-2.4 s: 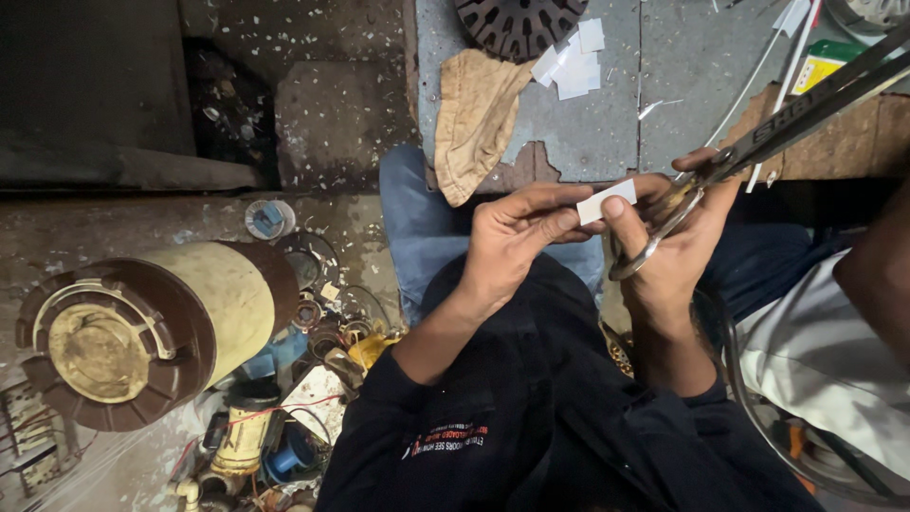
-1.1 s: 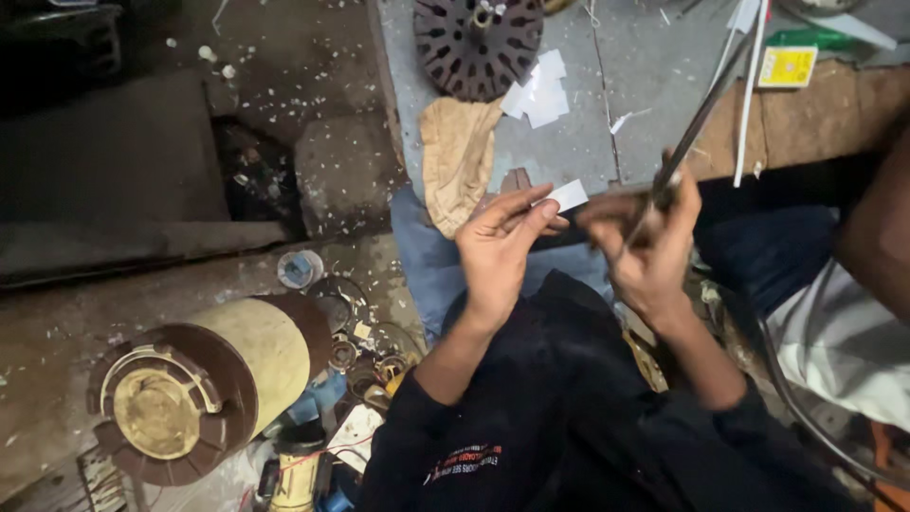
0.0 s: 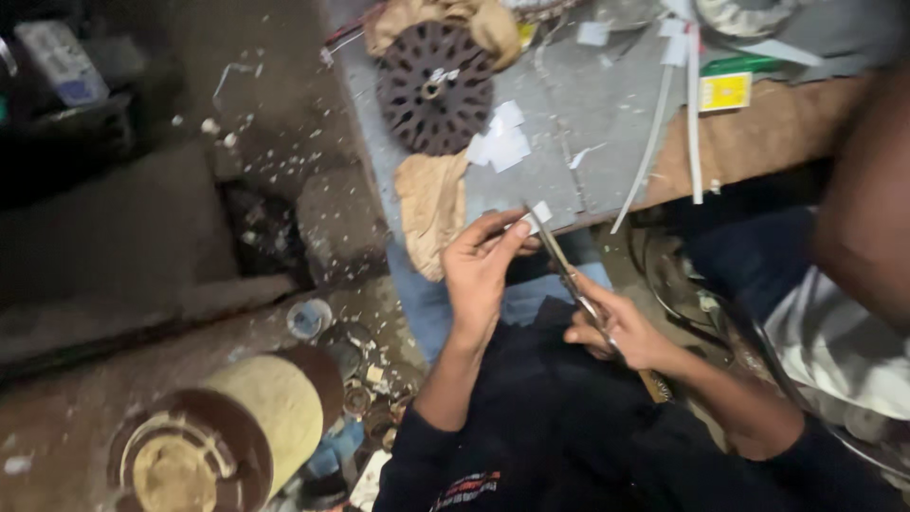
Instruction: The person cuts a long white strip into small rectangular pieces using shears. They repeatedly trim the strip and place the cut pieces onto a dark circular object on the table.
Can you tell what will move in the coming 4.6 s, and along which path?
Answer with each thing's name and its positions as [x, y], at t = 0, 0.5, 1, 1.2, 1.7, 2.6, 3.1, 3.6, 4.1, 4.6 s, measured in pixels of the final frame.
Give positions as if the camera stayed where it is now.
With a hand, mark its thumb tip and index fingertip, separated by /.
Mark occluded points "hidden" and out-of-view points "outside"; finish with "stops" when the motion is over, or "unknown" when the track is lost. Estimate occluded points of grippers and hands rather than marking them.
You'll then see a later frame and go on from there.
large metal shears: [566, 270] [658, 208] [822, 9] [833, 11] [846, 53] [812, 234] [664, 209] [658, 206] [649, 205] [648, 189]
long white strip: hidden hidden outside outside outside [592, 157] [641, 159] [622, 174] [615, 176] [595, 168]
small white rectangular piece: [526, 223] [513, 172] hidden hidden hidden hidden [532, 222] [527, 245] [524, 247] [526, 225]
left hand: [522, 229]/[520, 212] [511, 188]/[505, 166] [496, 180]/[494, 160] [496, 181]/[494, 161] [502, 182]/[501, 164] [484, 215]/[482, 191] [515, 233]/[522, 212] [511, 255]/[517, 232] [508, 257]/[515, 233] [513, 240]/[510, 217]
right hand: [567, 338]/[560, 267] [623, 242]/[649, 183] [812, 67]/[869, 19] [822, 68]/[864, 26] [853, 79]/[892, 46] [703, 192]/[759, 194] [550, 216]/[616, 187] [545, 235]/[602, 201] [538, 240]/[595, 206] [538, 228]/[597, 188]

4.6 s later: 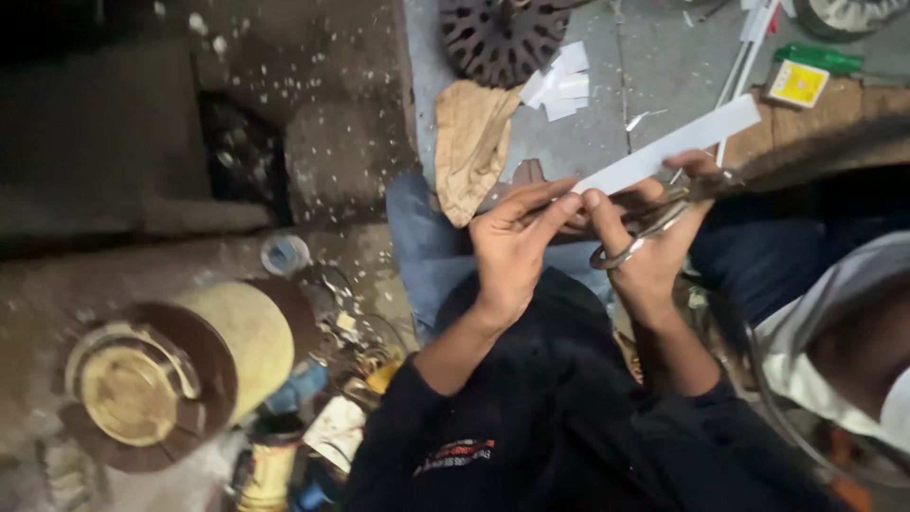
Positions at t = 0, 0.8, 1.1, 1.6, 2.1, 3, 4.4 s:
large metal shears: [728, 181] [586, 252] [585, 258] [633, 235] [627, 120] [682, 191] [704, 177]
long white strip: [665, 148] [644, 159] [639, 159] [646, 116] [646, 116] [628, 184] [628, 188]
small white rectangular piece: [584, 191] [569, 188] [564, 190] [550, 148] [533, 224] [564, 216] [566, 228]
left hand: [571, 202]/[571, 177] [560, 195]/[561, 177] [558, 192]/[558, 175] [547, 158]/[545, 135] [521, 224]/[527, 212] [551, 223]/[557, 201] [549, 234]/[558, 212]
right hand: [593, 197]/[669, 168] [602, 322]/[578, 247] [576, 317]/[573, 244] [603, 282]/[620, 212] [633, 195]/[660, 93] [580, 212]/[650, 190] [587, 215]/[661, 183]

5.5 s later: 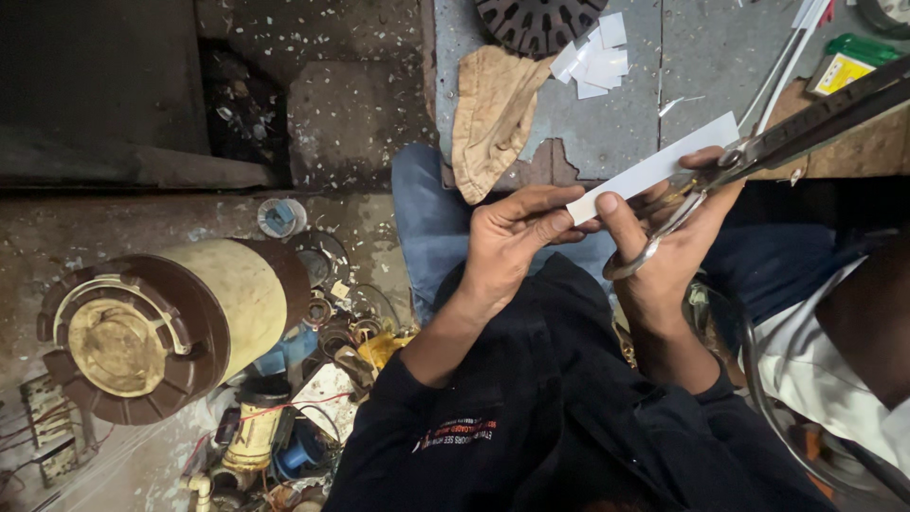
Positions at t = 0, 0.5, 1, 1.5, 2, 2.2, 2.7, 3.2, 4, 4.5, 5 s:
large metal shears: [737, 159] [738, 159] [690, 161] [610, 270] [598, 243] [595, 242] [719, 105] [591, 174] [737, 171] [740, 172] [744, 171]
long white strip: [653, 169] [652, 169] [643, 151] [648, 151] [658, 149] [665, 95] [665, 95] [587, 172] [634, 183] stops
small white rectangular piece: [582, 210] [581, 212] [575, 185] [576, 174] [577, 178] [575, 173] [569, 103] [547, 208] [585, 205] [586, 210] [586, 212]
left hand: [562, 216]/[575, 190] [564, 219]/[577, 192] [566, 197]/[566, 173] [563, 181]/[565, 160] [572, 181]/[574, 162] [570, 178]/[572, 160] [558, 117]/[563, 91] [537, 210]/[544, 198] [566, 219]/[579, 187] stops
right hand: [607, 198]/[688, 166] [607, 199]/[695, 161] [589, 190]/[666, 156] [601, 339]/[602, 258] [586, 305]/[584, 229] [585, 304]/[583, 232] [688, 173]/[759, 79] [607, 234]/[616, 143] [614, 194]/[701, 160] stops

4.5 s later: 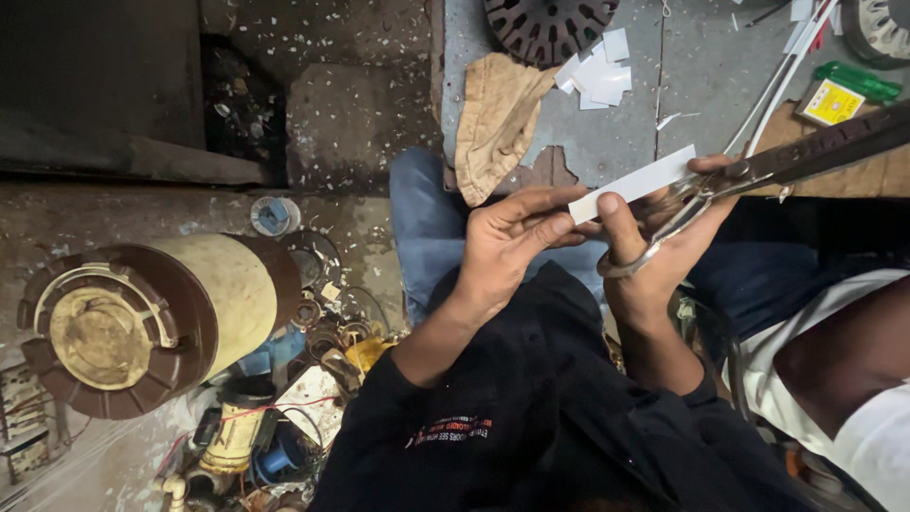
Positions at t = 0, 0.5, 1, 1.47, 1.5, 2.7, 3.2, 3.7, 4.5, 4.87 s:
large metal shears: [734, 176] [738, 176] [736, 175] [740, 176] [740, 177] [624, 263] [613, 249] [650, 251] [803, 93] [799, 67]
long white strip: [633, 183] [634, 186] [633, 185] [635, 186] [635, 186] [601, 161] [648, 171] [699, 155] [836, 24] [836, 24]
small white rectangular piece: [583, 209] [584, 211] [583, 212] [584, 212] [584, 212] [553, 179] [597, 185] [647, 173] [556, 211] [547, 219]
pile of small white cut pieces: [597, 71] [597, 71] [597, 71] [597, 71] [597, 71] [597, 71] [597, 71] [597, 71] [597, 71] [608, 86]
left hand: [562, 220]/[577, 191] [566, 222]/[579, 193] [565, 222]/[579, 193] [566, 223]/[580, 194] [566, 223]/[579, 194] [558, 186]/[559, 162] [591, 193]/[592, 173] [647, 179]/[651, 160] [557, 217]/[559, 198] [547, 227]/[548, 208]
right hand: [610, 198]/[696, 166] [610, 198]/[694, 169] [609, 199]/[693, 168] [611, 199]/[695, 169] [611, 199]/[695, 170] [585, 286]/[640, 218] [617, 320]/[595, 242] [620, 302]/[637, 228] [763, 154]/[841, 105] [626, 158]/[596, 105]

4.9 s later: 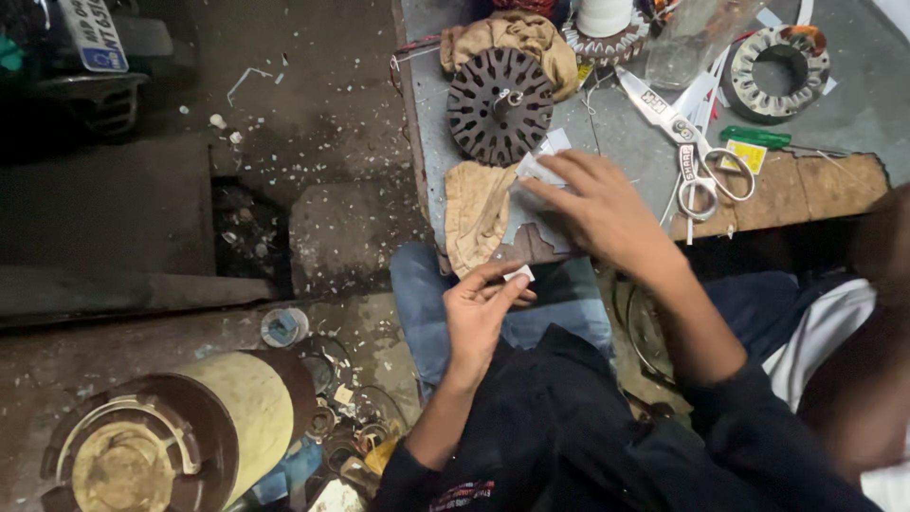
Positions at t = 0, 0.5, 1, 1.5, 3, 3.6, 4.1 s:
small white rectangular piece: [519, 274] [518, 276] [519, 279] [596, 224] [643, 257] [666, 279] [588, 193]
dark round slotted stator: [499, 105] [499, 105] [499, 105] [499, 105] [499, 105] [500, 71] [518, 182]
pile of small white cut pieces: [545, 161] [575, 143] [599, 150] [623, 157] stops
left hand: [520, 281]/[518, 265] [520, 282]/[518, 266] [522, 285]/[520, 268] [583, 223]/[587, 210] [524, 163]/[482, 130] [503, 93]/[497, 73] [505, 165]/[512, 159]
right hand: [571, 213]/[536, 176] [562, 197]/[545, 168] [559, 177]/[559, 159] [610, 229]/[620, 219] [647, 264]/[663, 247] [671, 290]/[683, 275] [601, 209]/[616, 192]

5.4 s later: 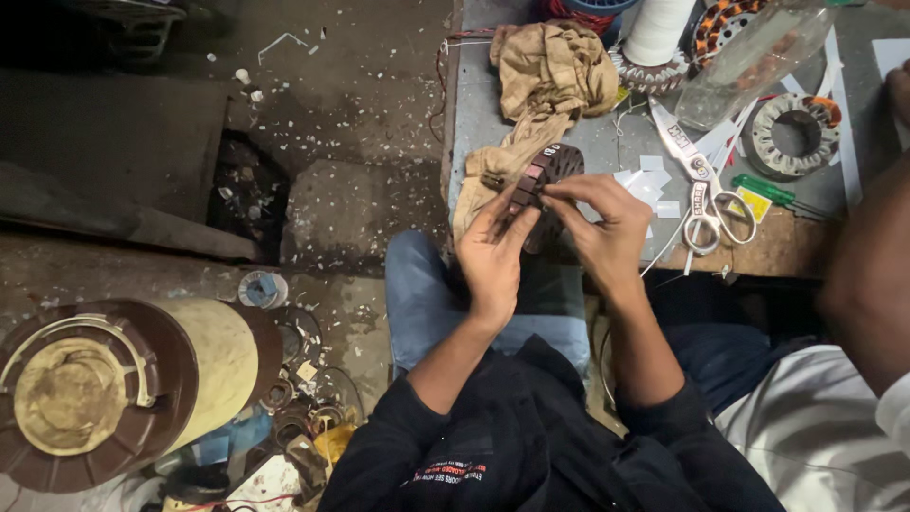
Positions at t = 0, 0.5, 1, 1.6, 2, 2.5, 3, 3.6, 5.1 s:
small white rectangular piece: [542, 192] [543, 209] [537, 207] [544, 209] [539, 201] [536, 200] [532, 198] [538, 216] [557, 201]
small white folded piece: hidden hidden hidden hidden hidden [674, 197] [655, 229] [565, 267] [569, 206]
left hand: [532, 213]/[518, 182] [531, 219]/[519, 193] [521, 224]/[511, 198] [531, 233]/[515, 203] [526, 193]/[520, 164] [546, 183]/[524, 157] [546, 215]/[524, 188] [557, 270]/[558, 259] [519, 209]/[518, 185]
right hand: [549, 199]/[556, 185] [557, 214]/[568, 197] [545, 230]/[550, 211] [554, 222]/[556, 202] [652, 208]/[657, 196] [678, 230]/[676, 200] [658, 239]/[665, 228] [583, 283]/[585, 267] [573, 218]/[584, 205]

